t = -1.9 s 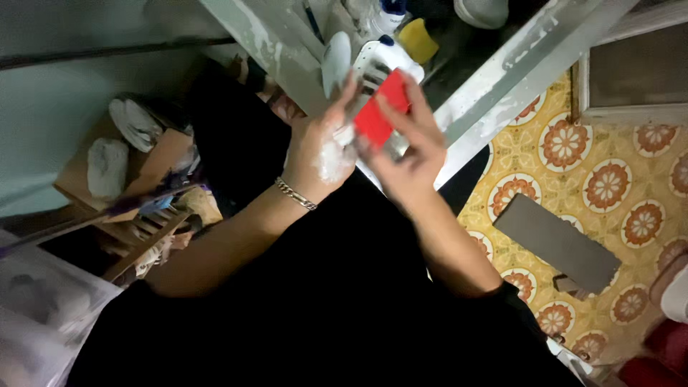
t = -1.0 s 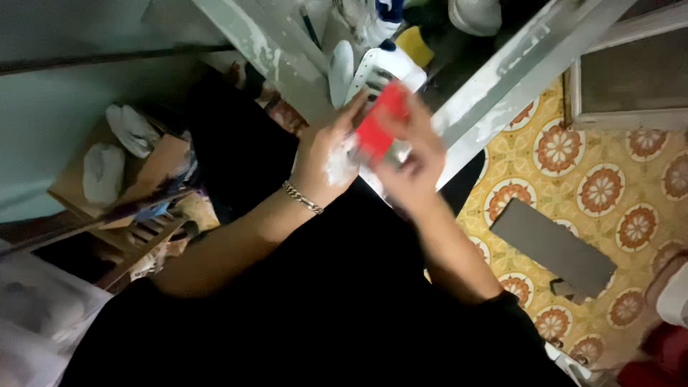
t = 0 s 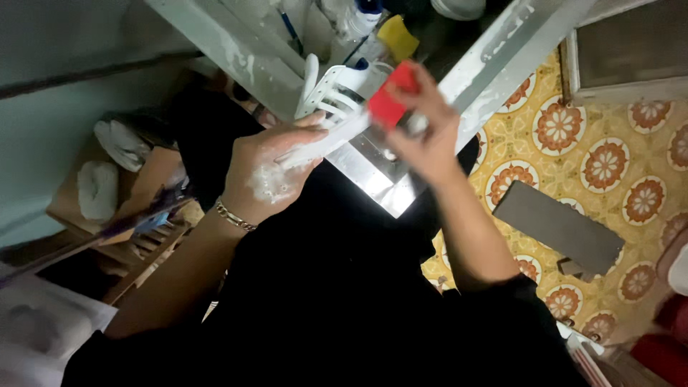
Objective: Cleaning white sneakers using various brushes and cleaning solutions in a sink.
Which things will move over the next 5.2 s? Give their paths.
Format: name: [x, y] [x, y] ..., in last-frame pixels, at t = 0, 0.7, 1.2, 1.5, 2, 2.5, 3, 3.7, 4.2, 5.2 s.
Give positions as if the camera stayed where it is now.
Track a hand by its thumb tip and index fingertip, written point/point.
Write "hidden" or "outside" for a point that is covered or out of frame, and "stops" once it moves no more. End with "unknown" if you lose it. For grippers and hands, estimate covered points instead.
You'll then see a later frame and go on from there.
white sneaker with dark stripes and blue lining: [335, 110] [344, 112] [366, 109] [345, 126] [336, 123] [337, 122] [345, 107] [352, 98] [408, 92] [341, 106]
red scrub brush: [393, 96] [435, 91] [448, 112] [468, 124] [467, 121] [485, 131] [530, 164] [549, 171] [638, 215] [415, 103]
left hand: [320, 160]/[326, 132] [315, 156]/[323, 132] [359, 141]/[333, 110] [395, 110]/[384, 100] [380, 154]/[397, 76] [383, 163]/[396, 55] [383, 125]/[426, 53] [391, 123]/[440, 44] [430, 117]/[446, 38] [342, 157]/[322, 109]
right hand: [372, 119]/[387, 88] [406, 92]/[419, 70] [435, 112]/[440, 91] [431, 129]/[440, 100] [424, 120]/[440, 97] [415, 118]/[442, 94] [419, 137]/[460, 113] [419, 137]/[458, 112] [446, 138]/[487, 108] [387, 96]/[407, 72]

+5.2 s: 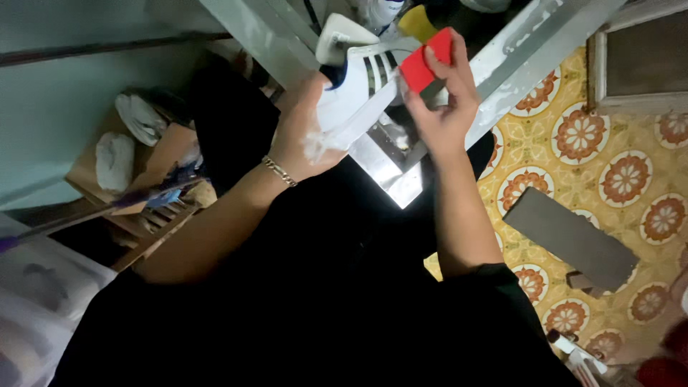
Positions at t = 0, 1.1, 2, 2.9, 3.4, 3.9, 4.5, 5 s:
white sneaker with dark stripes and blue lining: [355, 86] [305, 39] [286, 11] [312, 59] [321, 73] [342, 79] [337, 59] [345, 57]
red scrub brush: [426, 61] outside [340, 39] stops
black handled brush: hidden hidden hidden outside [402, 14] [387, 40] [391, 47] [372, 67]
left hand: [352, 139]/[335, 87] [301, 114]/[271, 86] [301, 77]/[274, 35] [310, 88]/[285, 105] [298, 54]/[319, 83] [330, 121]/[324, 115] [326, 94]/[316, 70] [341, 89]/[320, 72]
right hand: [402, 79]/[424, 54] [424, 20]/outside outside [424, 28]/outside [399, 83]/[401, 87] [410, 66]/[398, 49] [409, 74]/[407, 77] [387, 93]/[386, 98]

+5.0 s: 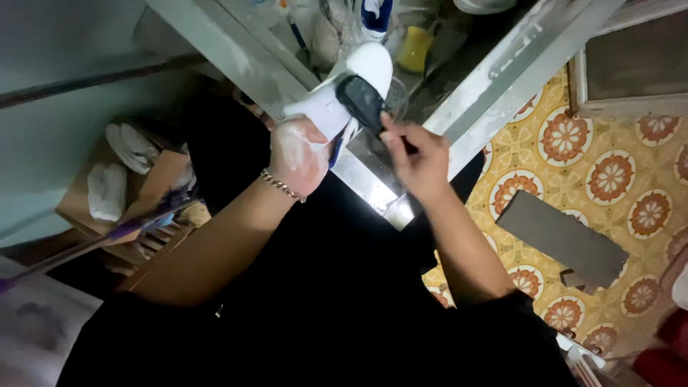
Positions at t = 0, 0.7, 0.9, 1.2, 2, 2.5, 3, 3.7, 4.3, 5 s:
white sneaker with dark stripes and blue lining: [342, 102] [348, 106] [340, 110] [340, 109] [345, 107] [345, 116] [353, 104] [339, 107] [346, 105] [341, 110]
black handled brush: [368, 108] [408, 71] [383, 87] [374, 103] [334, 129] [384, 91] [341, 136] [386, 92] [357, 139] [381, 107]
left hand: [340, 133]/[318, 116] [340, 137]/[317, 114] [336, 141]/[318, 121] [309, 92]/[335, 87] [288, 80]/[336, 83] [301, 97]/[345, 94] [292, 91]/[336, 90] [266, 60]/[341, 60] [272, 36]/[281, 29] [266, 38]/[294, 33]
right hand: [383, 131]/[383, 136] [425, 92]/[423, 92] [399, 109]/[397, 111] [389, 127]/[388, 128] [352, 156]/[352, 153] [402, 111]/[400, 112] [364, 161]/[365, 163] [408, 123]/[403, 118] [390, 159]/[384, 165] [406, 135]/[399, 141]

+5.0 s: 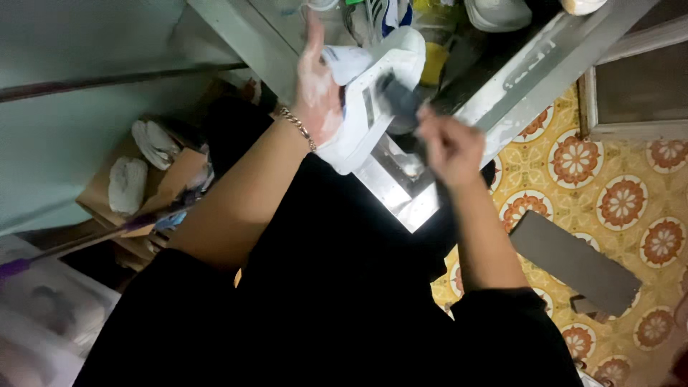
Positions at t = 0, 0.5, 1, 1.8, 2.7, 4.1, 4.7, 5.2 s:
white sneaker with dark stripes and blue lining: [365, 99] [376, 112] [364, 123] [370, 115] outside outside stops
white sneaker with dark stripes and blue lining: [387, 15] [387, 15] [387, 15] [387, 15] [387, 15] outside [444, 15] [410, 31]
black handled brush: [402, 101] [410, 95] [432, 74] [385, 104] [357, 52] [357, 52] hidden hidden
left hand: [307, 20]/[326, 28] [380, 72]/[393, 75] [421, 175]/[415, 125] [387, 155]/[391, 158] [305, 4]/outside outside outside [389, 34]/[369, 6]
right hand: [426, 127]/[419, 134] [424, 122]/[420, 124] [446, 102]/[443, 94] [398, 135]/[404, 141] [391, 63]/[397, 50] [386, 78]/[402, 67] [383, 99]/[394, 87] [407, 91]/[410, 66]

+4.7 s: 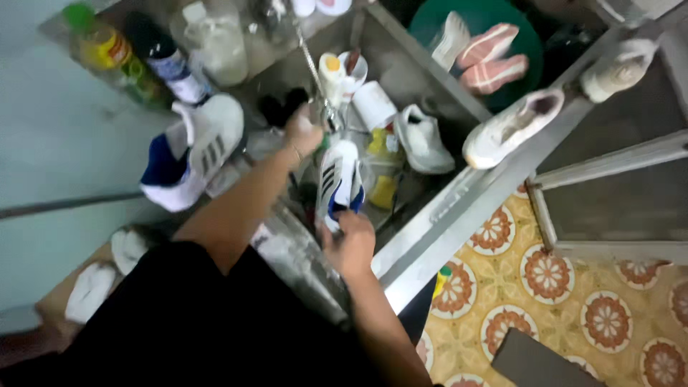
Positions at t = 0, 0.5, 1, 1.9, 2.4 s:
white sneaker with dark stripes and blue lining: [340, 185] [335, 174] [335, 196] [329, 169] [346, 161]
left hand: [326, 125]/[319, 117] [340, 174]/[325, 153] [339, 208]/[327, 159] [329, 163]/[331, 130] [346, 142]/[345, 153]
right hand: [324, 228]/[332, 219] [341, 224]/[341, 206] [331, 179]/[349, 171] [332, 192]/[336, 183] [345, 184]/[354, 167]

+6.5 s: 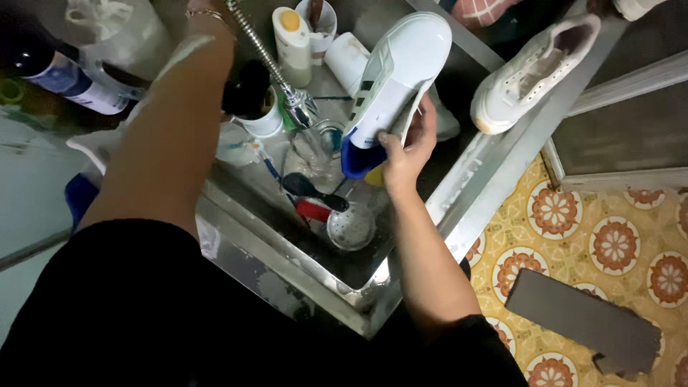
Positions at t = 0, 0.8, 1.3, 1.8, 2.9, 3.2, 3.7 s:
white sneaker with dark stripes and blue lining: [392, 91] [378, 117] [334, 138] [294, 197] [241, 302] [255, 295] [268, 285]
black handled brush: [312, 190] [312, 190] [312, 190] hidden hidden [291, 217] [286, 202]
right hand: [383, 136]/[419, 89] [389, 126]/[389, 116] [389, 124]/[364, 131] [344, 154]/[345, 152] [278, 208]/[284, 193] [317, 228]/[321, 219] [350, 218]/[350, 216]

